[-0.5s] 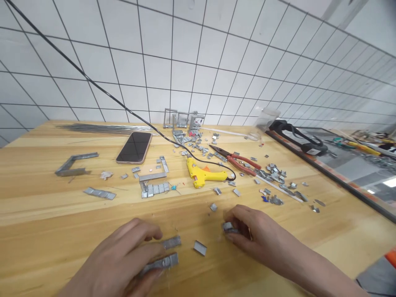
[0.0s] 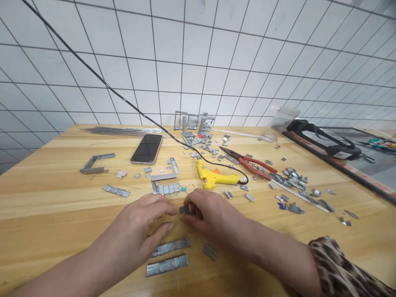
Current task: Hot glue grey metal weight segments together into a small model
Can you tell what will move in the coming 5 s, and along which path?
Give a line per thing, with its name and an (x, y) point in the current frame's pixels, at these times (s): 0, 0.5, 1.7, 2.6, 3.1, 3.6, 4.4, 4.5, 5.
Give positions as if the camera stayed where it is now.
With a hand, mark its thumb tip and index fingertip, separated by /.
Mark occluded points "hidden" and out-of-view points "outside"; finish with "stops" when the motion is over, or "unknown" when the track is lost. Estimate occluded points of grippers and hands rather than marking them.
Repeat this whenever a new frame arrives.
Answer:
short grey metal weight segment: (185, 210) (180, 224) (174, 219) (175, 219) (174, 218) (173, 218) (173, 213) (173, 214) (174, 217)
short grey metal weight segment: hidden (173, 212) (164, 220) (166, 220) (165, 219) (165, 219) (160, 216) (160, 216) (161, 219)
left hand: (167, 220)/(175, 221) (165, 216)/(171, 220) (163, 223)/(167, 225) (164, 219)/(168, 225) (165, 217)/(170, 223) stops
right hand: (187, 217)/(187, 215) (189, 218)/(182, 219) (181, 219)/(177, 220) (178, 217)/(177, 224) (176, 218)/(177, 225) (178, 218)/(176, 226) (188, 220)/(187, 229) (191, 218)/(188, 226) (198, 221)/(197, 229)

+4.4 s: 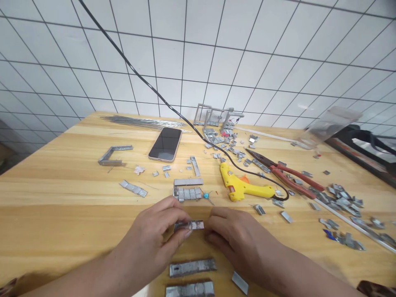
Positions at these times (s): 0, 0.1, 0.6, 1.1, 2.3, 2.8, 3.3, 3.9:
short grey metal weight segment: (197, 224) (197, 225) (197, 229) (199, 216) stops
short grey metal weight segment: (182, 225) (181, 225) (182, 229) (183, 218) stops
left hand: (184, 226)/(191, 231) (183, 227)/(191, 231) (183, 230)/(193, 233) (186, 217)/(194, 218) stops
right hand: (211, 233)/(210, 243) (215, 231)/(211, 240) (222, 235)/(221, 244) (237, 238)/(201, 234) (207, 239)/(188, 237) (199, 249)/(183, 244) (197, 243)/(173, 241) (212, 243)/(203, 255)

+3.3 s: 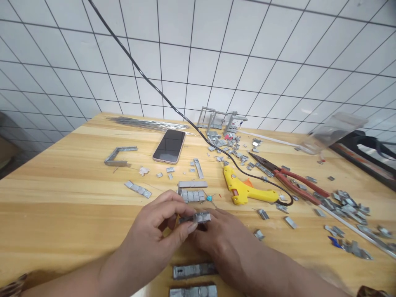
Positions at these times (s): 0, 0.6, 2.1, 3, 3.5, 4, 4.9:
right hand: (201, 246)/(176, 243) (216, 246)/(207, 258) (214, 258)/(183, 247) (200, 256)/(175, 252) (205, 259)/(184, 254) (204, 264)/(190, 257) (206, 261)/(182, 253)

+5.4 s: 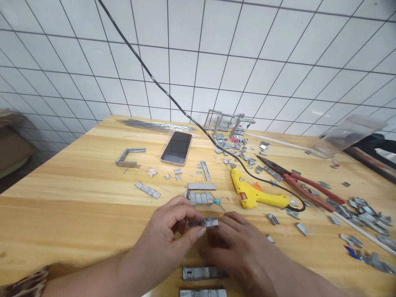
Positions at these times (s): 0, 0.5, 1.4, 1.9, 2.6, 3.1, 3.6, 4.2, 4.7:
right hand: (214, 256)/(206, 260) (210, 265)/(200, 255) (218, 267)/(189, 249) (219, 258)/(206, 257) (235, 253)/(214, 255) (225, 260)/(215, 267) (229, 251)/(234, 266) (241, 249)/(234, 264) (252, 236)/(234, 233)

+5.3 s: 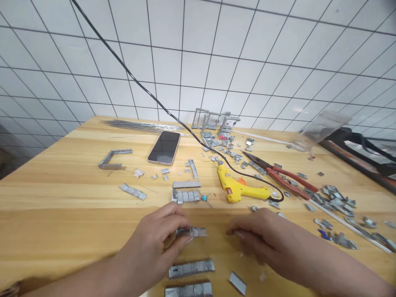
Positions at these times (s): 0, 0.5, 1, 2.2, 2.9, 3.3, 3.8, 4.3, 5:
yellow hot glue gun: (239, 189) (239, 189) (239, 189) (239, 189) (239, 189) (236, 187) (236, 186) (254, 193) (238, 234)
short grey metal weight segment: (199, 233) (196, 237) (197, 238) (193, 238) (194, 235) (194, 234) (195, 234) (194, 235) (190, 236)
left hand: (184, 231)/(193, 235) (185, 235)/(192, 241) (177, 240)/(191, 242) (181, 238)/(188, 247) (180, 236)/(189, 243) (180, 235)/(189, 242) (179, 235)/(189, 241) (175, 240)/(189, 239) (174, 239)/(190, 240)
right hand: (237, 230)/(230, 243) (200, 240)/(190, 234) (204, 244)/(197, 241) (197, 238)/(196, 246) (246, 191)/(262, 207) (251, 191)/(233, 175) (253, 190)/(233, 173) (257, 195)/(240, 183) (236, 251)/(220, 225)

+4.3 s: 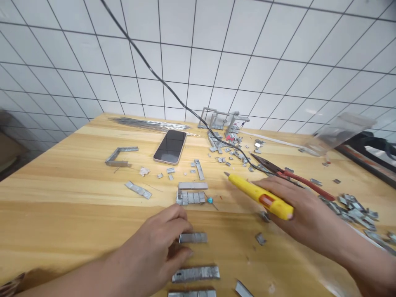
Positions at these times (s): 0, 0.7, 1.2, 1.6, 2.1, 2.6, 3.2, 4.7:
yellow hot glue gun: (265, 198) (246, 242) (239, 240) (236, 242) stops
right hand: (267, 200)/(249, 187) (244, 259)/(227, 230) (238, 258)/(233, 244) (234, 261)/(234, 249) (236, 265)/(236, 249) (237, 259)/(228, 238) (233, 257)/(230, 245) (232, 256)/(232, 248)

